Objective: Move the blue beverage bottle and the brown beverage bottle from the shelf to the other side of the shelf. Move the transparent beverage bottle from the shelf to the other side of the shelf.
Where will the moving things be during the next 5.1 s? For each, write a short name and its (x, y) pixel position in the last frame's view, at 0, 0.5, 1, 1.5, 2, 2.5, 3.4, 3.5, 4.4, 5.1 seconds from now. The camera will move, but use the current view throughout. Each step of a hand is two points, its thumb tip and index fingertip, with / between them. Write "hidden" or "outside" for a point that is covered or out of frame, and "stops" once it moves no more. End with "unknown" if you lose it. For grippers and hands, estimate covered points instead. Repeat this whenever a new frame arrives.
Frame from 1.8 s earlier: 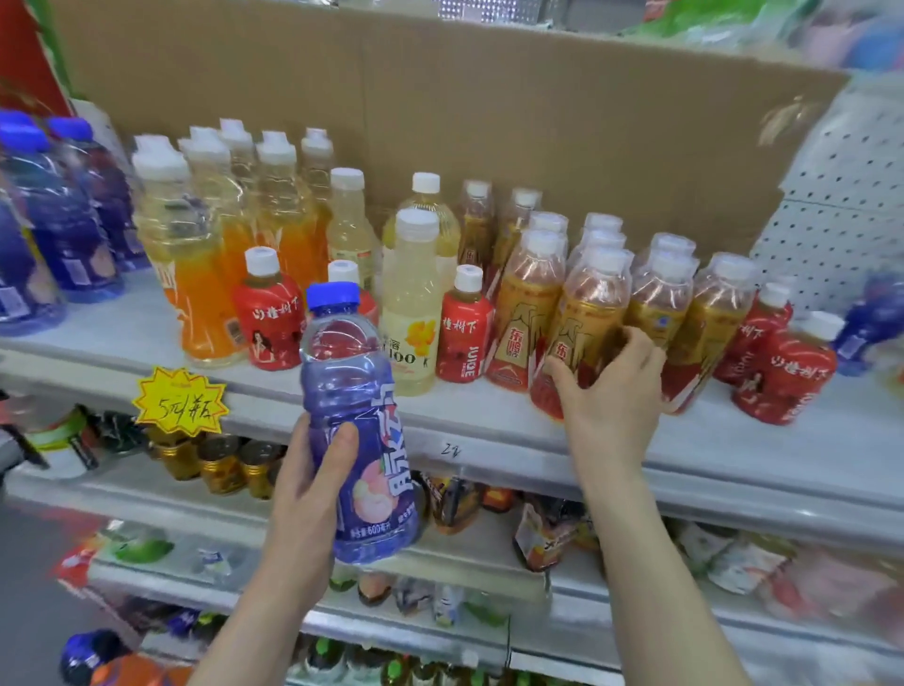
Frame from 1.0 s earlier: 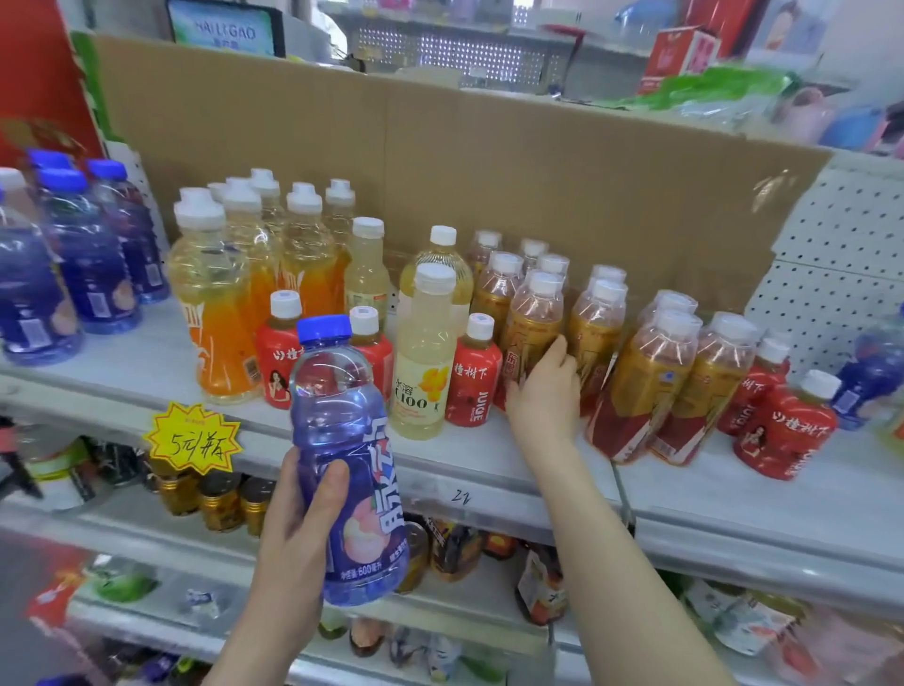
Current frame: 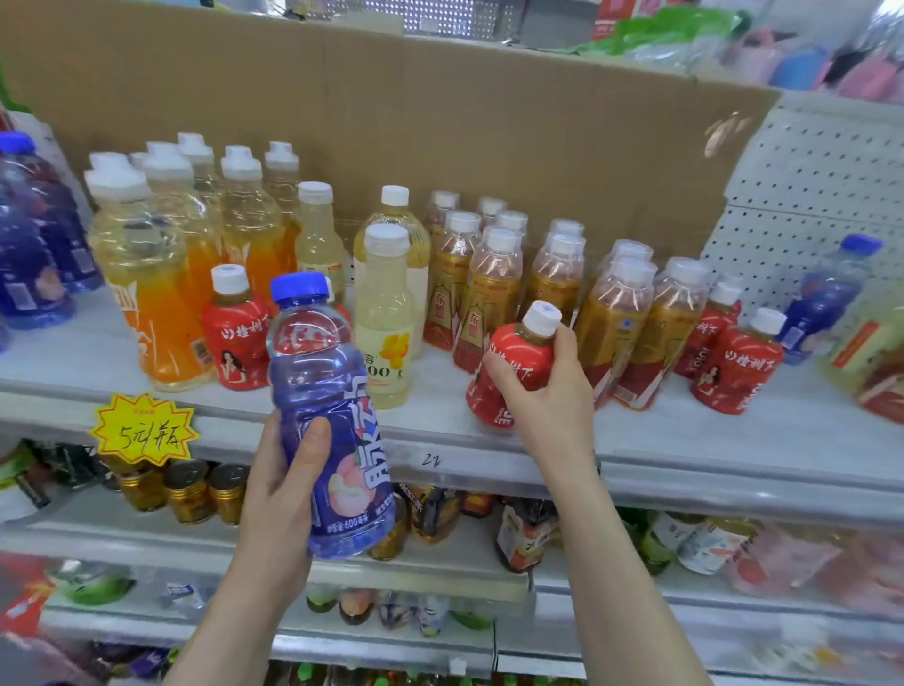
blue peach drink bottle: (329, 417) (460, 402) (361, 425) outside outside outside outside outside outside hidden
small red juice bottle: (511, 368) (713, 380) hidden hidden hidden hidden hidden hidden hidden (711, 365)
pale C100 lemon drink bottle: outside outside outside outside outside outside outside outside outside (385, 648)
pale C100 lemon drink bottle: outside outside outside outside outside outside outside outside outside (524, 684)
left hand: (333, 423)/(329, 394) (469, 408)/(462, 383) (367, 439)/(347, 391) outside outside outside outside outside outside (392, 569)/(417, 559)
right hand: (488, 356)/(536, 318) (691, 361)/(740, 348) (444, 340)/(451, 315) outside outside outside outside outside outside (493, 657)/(554, 588)

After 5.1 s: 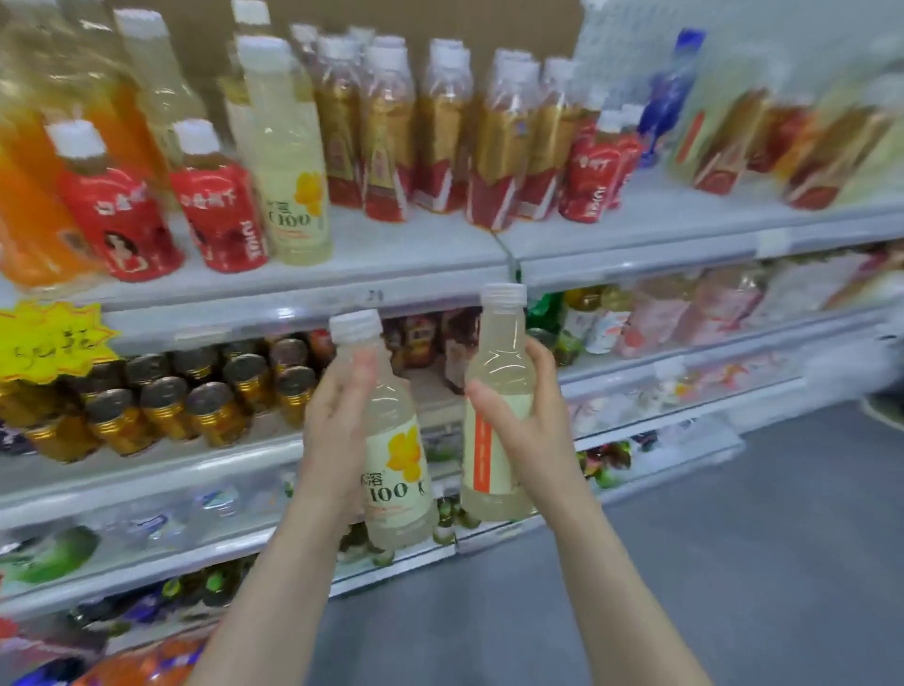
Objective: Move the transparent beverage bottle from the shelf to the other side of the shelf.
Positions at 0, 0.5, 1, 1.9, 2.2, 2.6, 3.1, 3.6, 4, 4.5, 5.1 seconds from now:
pale C100 lemon drink bottle: (384, 431) (748, 352) (892, 225) outside outside outside outside outside outside (863, 125) (895, 110)
pale C100 lemon drink bottle: (499, 405) (829, 373) outside outside (899, 141) (876, 138) (870, 132) outside outside outside (893, 126)
brown energy drink bottle: (833, 156) (833, 156) (833, 156) (833, 156) (833, 156) (833, 156) (833, 156) (835, 147) (837, 140) (814, 150) (841, 152)
left hand: (374, 354)/(391, 352) (762, 286)/(760, 300) outside/(884, 195) outside outside outside/(900, 151) outside outside (888, 140)/(857, 106) (888, 139)/(824, 112) (899, 154)/(871, 119)
right hand: (473, 389)/(505, 338) (823, 342)/(862, 319) outside outside outside (882, 129)/(887, 107) (871, 133)/(889, 105) outside outside (814, 151)/(818, 137) (873, 148)/(885, 107)

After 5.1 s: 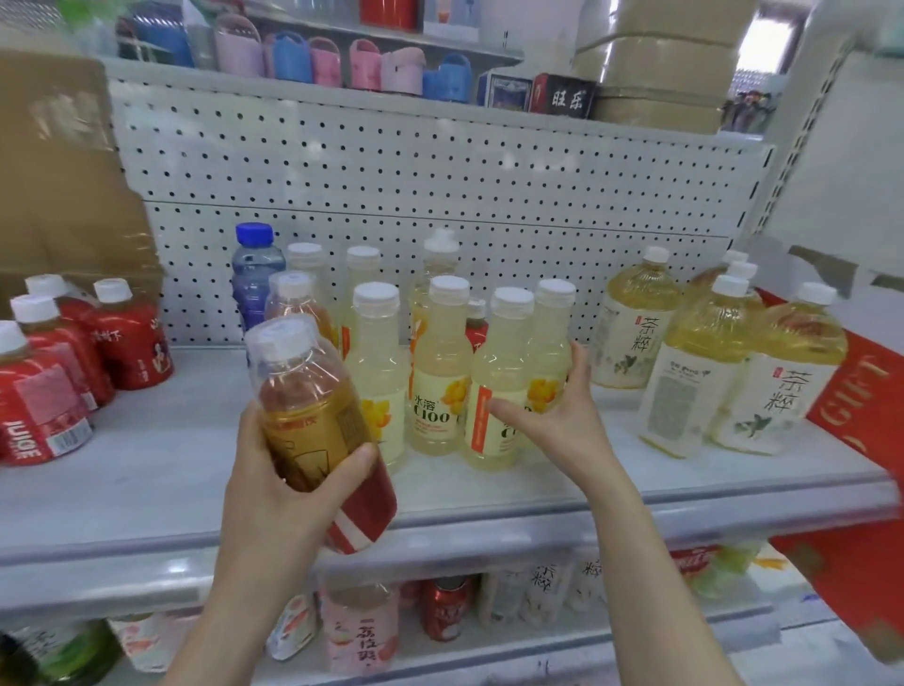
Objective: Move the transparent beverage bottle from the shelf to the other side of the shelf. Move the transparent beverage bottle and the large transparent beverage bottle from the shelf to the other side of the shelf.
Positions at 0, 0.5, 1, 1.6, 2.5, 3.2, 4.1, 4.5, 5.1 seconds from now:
pale C100 lemon drink bottle: (376, 375) (366, 356) (356, 377) stops
pale C100 lemon drink bottle: (500, 379) (429, 380) stops
pale C100 lemon drink bottle: (441, 365) (402, 326) (392, 318) stops
pale C100 lemon drink bottle: (547, 361) (479, 356) (470, 352) stops
brown energy drink bottle: (322, 431) (361, 424) (347, 426) (246, 553) outside outside outside outside outside
small red juice bottle: (476, 325) (476, 325) (501, 358) (461, 488) (65, 405) (73, 403) stops
left hand: (385, 457)/(312, 391) (407, 447)/(349, 390) (399, 441)/(326, 391) (248, 539)/(246, 494) outside outside outside outside outside
right hand: (481, 410)/(550, 337) (476, 355)/(499, 318) (480, 380)/(500, 328) (465, 482)/(470, 426) (25, 424)/(87, 357) outside outside outside outside

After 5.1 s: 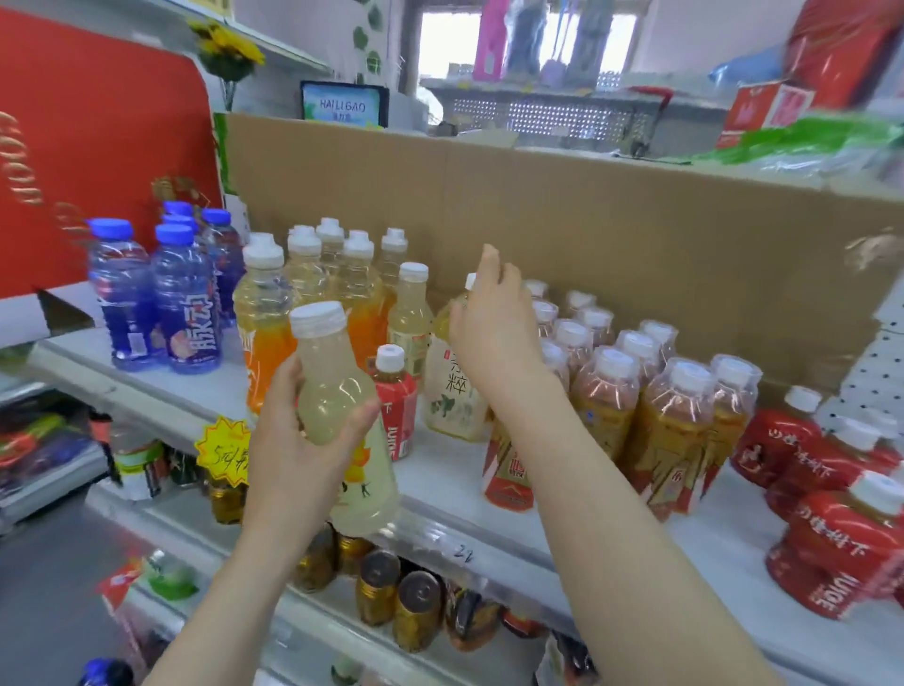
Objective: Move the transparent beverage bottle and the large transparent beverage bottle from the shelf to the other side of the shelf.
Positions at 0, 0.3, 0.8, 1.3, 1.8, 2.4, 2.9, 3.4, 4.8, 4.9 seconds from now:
pale C100 lemon drink bottle: (343, 421) (288, 449) (325, 439) (319, 445) (304, 449) outside outside outside outside outside
large clear tea bottle: (455, 365) (452, 360) (454, 397) (442, 394) (443, 422) outside outside hidden outside outside
left hand: (379, 404)/(321, 342) (314, 437)/(286, 372) (357, 427)/(334, 374) (344, 432)/(333, 374) (312, 421)/(330, 376) outside outside outside outside outside
right hand: (461, 300)/(492, 244) (465, 289)/(488, 296) (453, 305)/(495, 313) (408, 368)/(478, 306) (396, 388)/(487, 331) outside unknown

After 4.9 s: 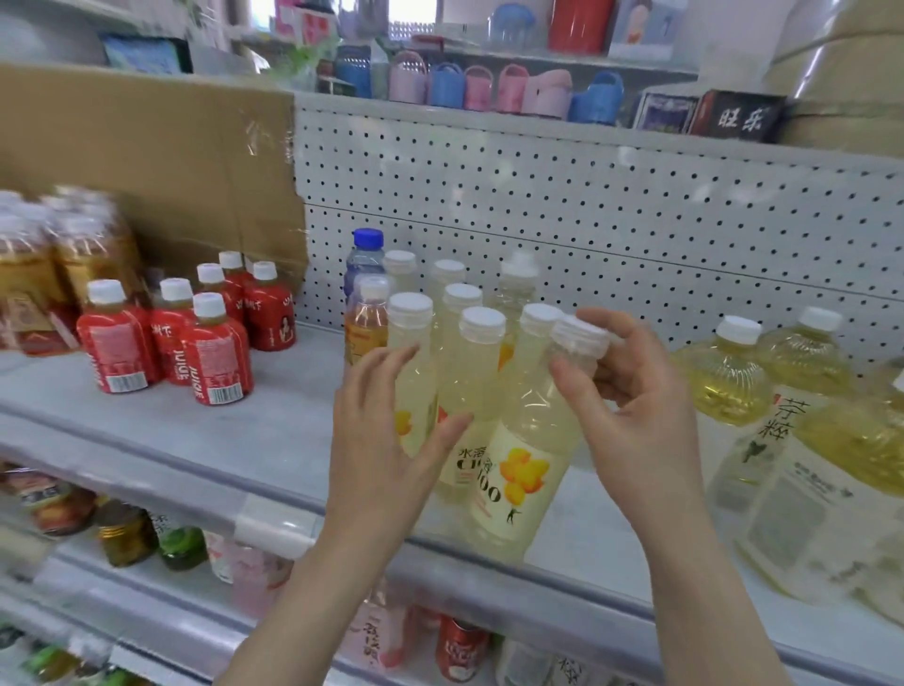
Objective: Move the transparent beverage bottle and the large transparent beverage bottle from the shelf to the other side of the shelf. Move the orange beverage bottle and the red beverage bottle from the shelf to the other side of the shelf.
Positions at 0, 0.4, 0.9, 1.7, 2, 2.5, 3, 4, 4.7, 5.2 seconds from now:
pale C100 lemon drink bottle: (531, 441) (519, 425) (525, 399) stops
orange sports drink bottle: (516, 304) (516, 304) (509, 331) (655, 410) (415, 517) (68, 441) (43, 415) outside outside outside
brown energy drink bottle: (366, 328) (366, 328) (366, 328) (366, 328) (366, 328) (343, 376) (276, 363) outside outside outside
left hand: (467, 410)/(417, 345) (493, 447)/(377, 337) (457, 445)/(378, 339) (561, 516)/(554, 434) (427, 571)/(441, 471) (65, 465)/(66, 433) (19, 440)/(59, 406) outside outside outside
right hand: (548, 361)/(570, 322) (512, 368)/(546, 328) (509, 292)/(504, 285) (748, 229)/(663, 261) (455, 342)/(427, 358) (311, 298)/(358, 248) (224, 313)/(283, 287) outside outside outside

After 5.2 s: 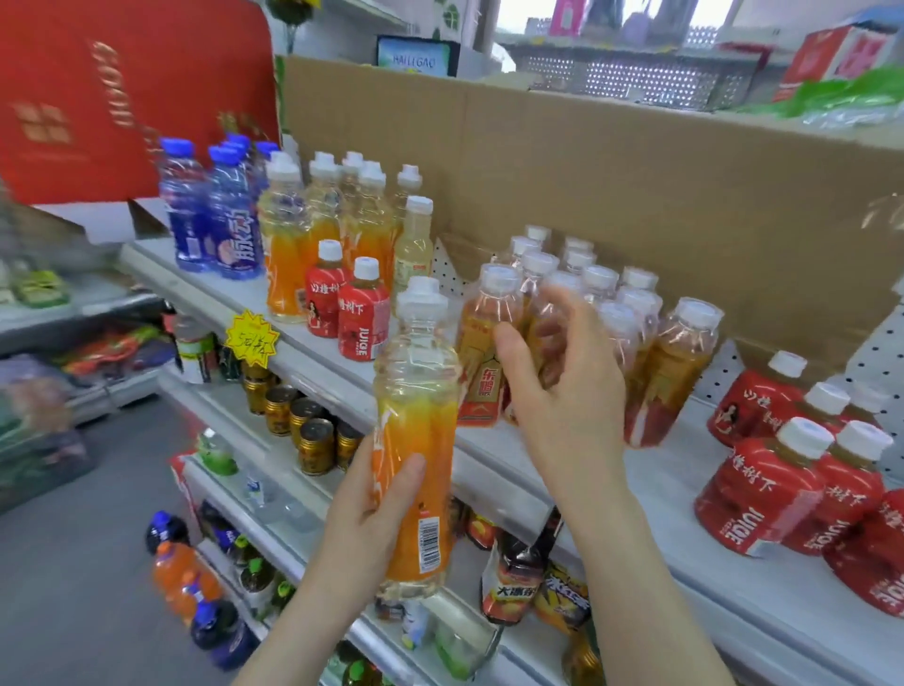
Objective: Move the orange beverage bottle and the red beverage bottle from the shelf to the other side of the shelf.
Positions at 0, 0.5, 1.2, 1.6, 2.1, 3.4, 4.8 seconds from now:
orange sports drink bottle: (415, 441) (340, 318) (372, 222) (364, 237) (358, 233) hidden hidden
small red juice bottle: (326, 290) (326, 290) (326, 290) (326, 290) (336, 292) (617, 517) outside
small red juice bottle: (363, 311) (363, 311) (363, 311) (363, 311) (383, 318) (898, 659) outside
left hand: (421, 462)/(423, 426) (281, 354)/(297, 313) (294, 255)/(256, 187) (287, 258)/(259, 195) (341, 298)/(322, 239) (635, 586)/(635, 468) outside
right hand: (502, 325)/(538, 289) (333, 217)/(342, 216) (365, 171)/(382, 172) (352, 194)/(380, 191) (356, 303)/(398, 282) outside outside

